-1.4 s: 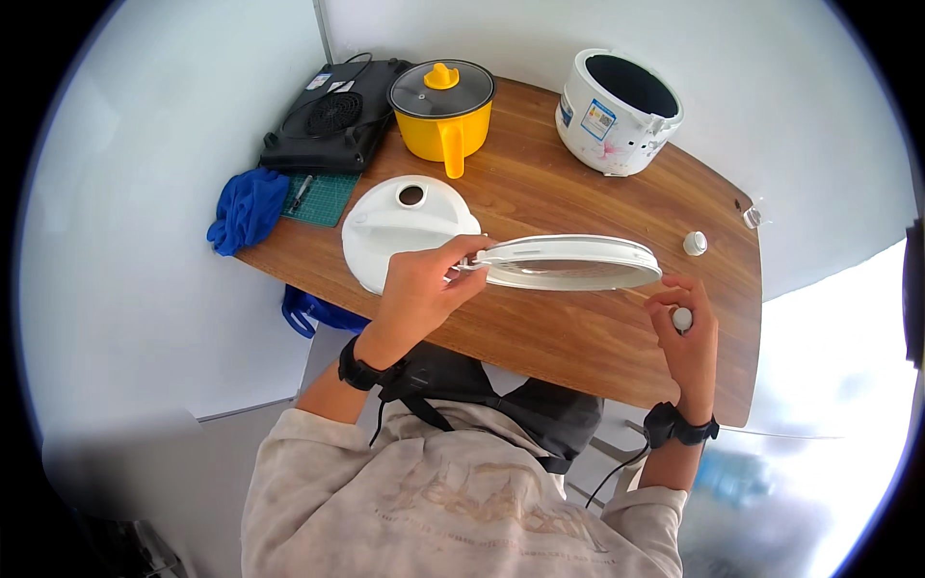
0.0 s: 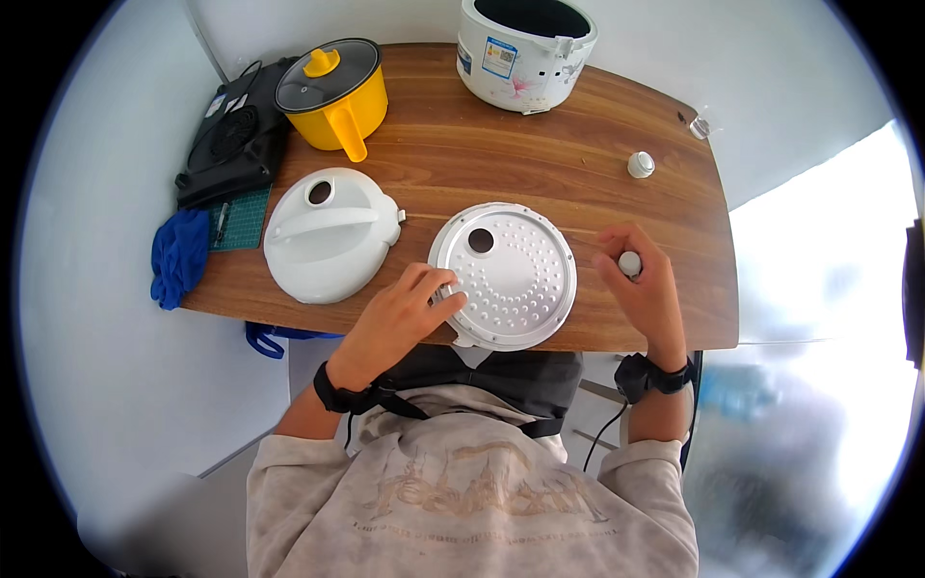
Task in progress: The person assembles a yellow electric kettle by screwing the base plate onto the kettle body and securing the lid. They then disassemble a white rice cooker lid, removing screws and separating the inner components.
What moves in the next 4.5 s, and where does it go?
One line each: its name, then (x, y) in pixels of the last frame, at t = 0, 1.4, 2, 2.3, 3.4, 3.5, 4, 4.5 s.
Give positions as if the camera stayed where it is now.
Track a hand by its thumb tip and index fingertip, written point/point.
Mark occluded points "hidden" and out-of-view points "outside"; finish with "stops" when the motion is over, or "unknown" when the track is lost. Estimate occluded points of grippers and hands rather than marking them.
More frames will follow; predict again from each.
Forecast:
round dimpled inner lid plate: (503, 276) (486, 309) stops
gray and white screwdriver: (629, 264) (500, 251) (470, 248) (469, 253) (459, 261) (458, 261) (452, 274) (451, 280)
left hand: (435, 315)/(459, 302) (440, 293)/(443, 285) (440, 292)/(441, 283) (444, 293)/(441, 285) (445, 272)/(453, 270) (444, 270)/(452, 271) (445, 267)/(440, 270) (450, 272)/(441, 274)
right hand: (599, 258)/(604, 243) (478, 281)/(493, 226) (432, 278)/(472, 228) (430, 273)/(471, 236) (433, 265)/(462, 243) (434, 267)/(462, 243) (442, 283)/(448, 252) (431, 284)/(439, 247)

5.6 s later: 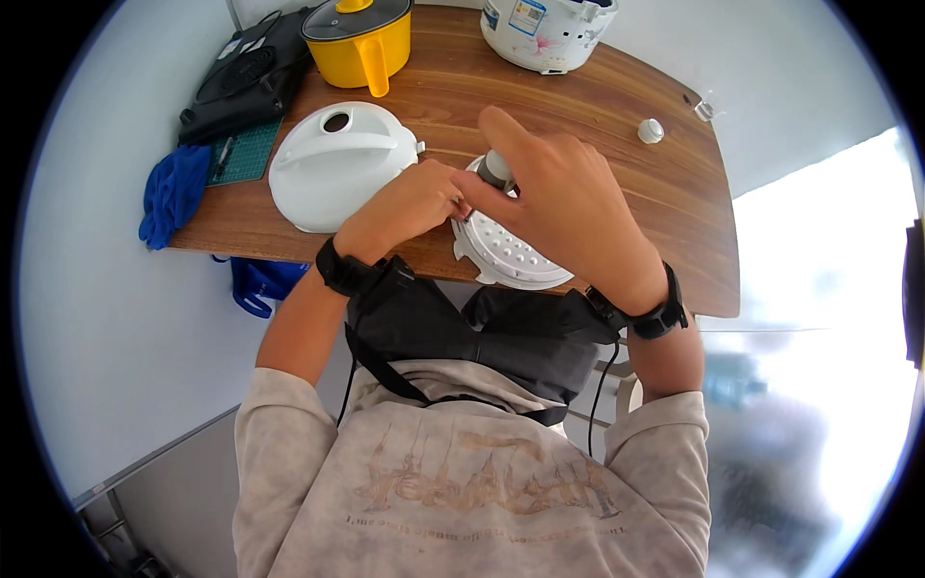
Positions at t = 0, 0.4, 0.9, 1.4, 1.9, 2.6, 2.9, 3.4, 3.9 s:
gray and white screwdriver: (493, 175) (503, 168) (514, 159) (501, 170) (501, 156) (505, 148) (492, 151) (495, 149) (496, 160)
right hand: (456, 183)/(502, 155) (483, 174)/(497, 140) (480, 170)/(523, 144) (499, 190)/(487, 150) (488, 173)/(501, 135) (493, 171)/(490, 119) (497, 178)/(474, 121) (509, 164)/(484, 116) (503, 170)/(489, 133)

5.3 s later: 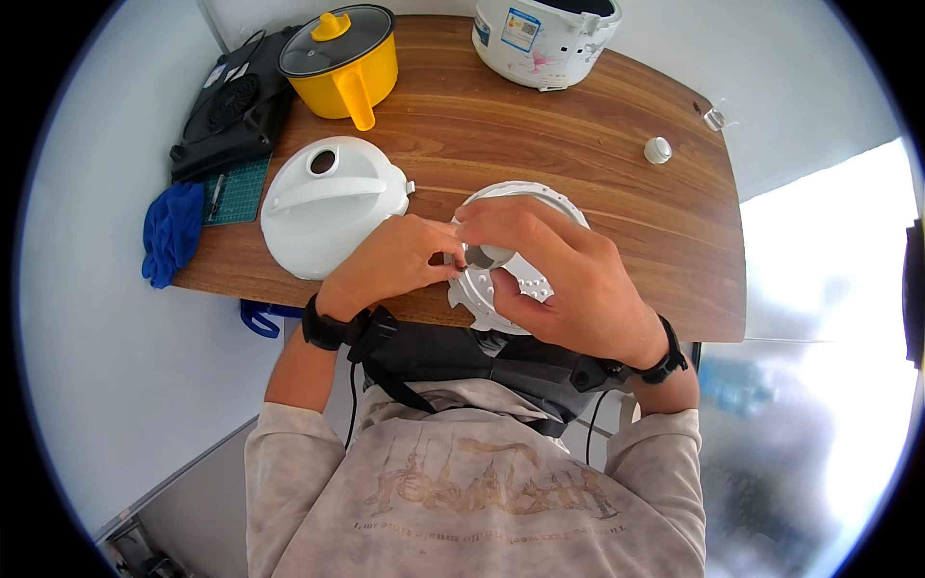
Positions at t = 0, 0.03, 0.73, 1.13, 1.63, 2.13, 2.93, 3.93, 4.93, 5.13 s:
round dimpled inner lid plate: (522, 272) (522, 272) (522, 272) (522, 272) (522, 272) (522, 272) (549, 263) (545, 268) (534, 274) (531, 276)
gray and white screwdriver: (484, 256) (485, 256) (524, 242) (590, 232) (614, 237) (642, 240) (615, 280) (605, 282) (595, 279) (606, 269)
small metal screw: hidden hidden (460, 254) hidden hidden hidden (435, 172) stops
left hand: (456, 268)/(454, 261) (456, 268)/(453, 261) (457, 259)/(452, 250) (425, 188)/(419, 181) (424, 173)/(423, 173) (424, 175)/(429, 166) (468, 226)/(461, 206) (464, 236)/(455, 224) (453, 230)/(445, 217) (447, 229)/(441, 214)
right hand: (504, 270)/(474, 243) (505, 270)/(475, 244) (538, 264)/(528, 217) (598, 253)/(610, 198) (621, 258)/(633, 205) (643, 259)/(665, 204) (601, 283)/(603, 252) (590, 291)/(589, 245) (583, 285)/(576, 241) (596, 275)/(595, 248)

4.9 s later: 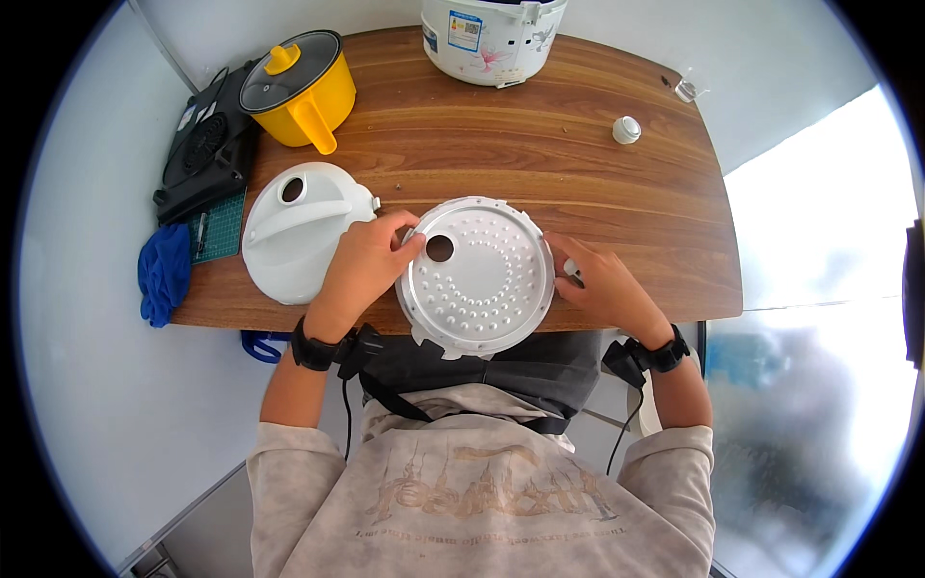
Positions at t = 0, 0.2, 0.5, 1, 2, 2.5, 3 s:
gray and white screwdriver: (572, 272) (582, 260) (652, 240) (617, 233) (608, 218) (608, 216) (610, 210)
right hand: (561, 279)/(548, 236) (571, 268)/(567, 239) (628, 223)/(642, 206) (593, 223)/(630, 199) (598, 205)/(620, 185) (595, 201)/(621, 184) (598, 193)/(626, 183)

